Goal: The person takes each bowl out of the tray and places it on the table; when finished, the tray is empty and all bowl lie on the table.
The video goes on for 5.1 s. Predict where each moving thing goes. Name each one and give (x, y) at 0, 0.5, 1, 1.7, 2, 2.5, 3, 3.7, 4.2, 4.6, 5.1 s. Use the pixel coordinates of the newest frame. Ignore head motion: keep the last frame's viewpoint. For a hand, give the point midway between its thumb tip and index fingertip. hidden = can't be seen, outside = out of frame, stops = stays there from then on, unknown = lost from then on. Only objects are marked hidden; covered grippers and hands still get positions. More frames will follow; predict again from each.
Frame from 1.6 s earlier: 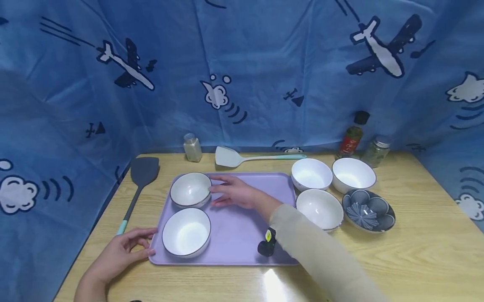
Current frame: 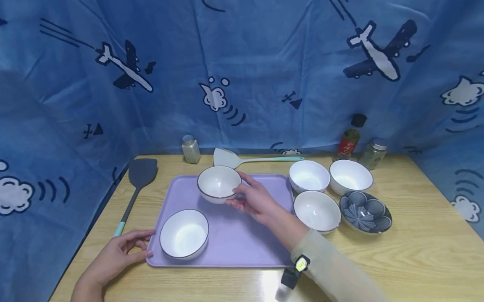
cream bowl with dark rim: (219, 185) (229, 199) (246, 220) (281, 251) (298, 258) (321, 265) (328, 264) stops
right hand: (236, 179) (246, 191) (260, 206) (289, 230) (302, 233) (321, 238) (327, 238) (331, 235) (340, 234) (343, 222) (311, 213)

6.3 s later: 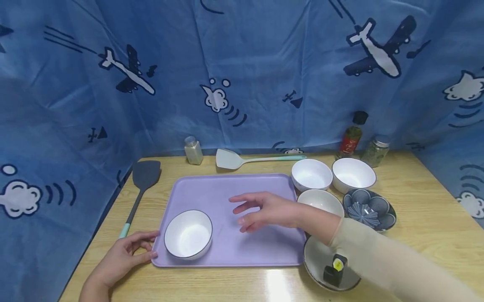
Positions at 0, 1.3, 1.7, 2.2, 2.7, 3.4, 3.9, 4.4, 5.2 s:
white bowl with thin black rim: (188, 235) (187, 235) (193, 235) (209, 236) (241, 223) (302, 233) (343, 238) (374, 241) (398, 261)
right hand: (236, 207) (202, 218) (207, 218) (224, 216) (255, 206) (309, 209) (345, 214) (371, 215) (387, 228)

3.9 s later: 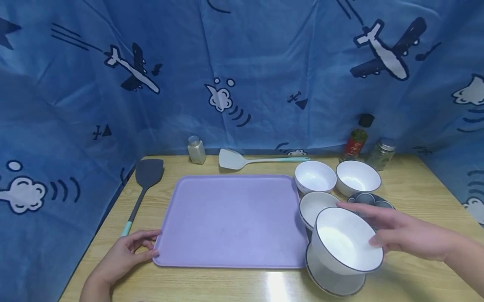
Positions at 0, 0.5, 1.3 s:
white bowl with thin black rim: (346, 242) (378, 245) (402, 266)
right hand: (349, 217) (375, 219) (391, 232)

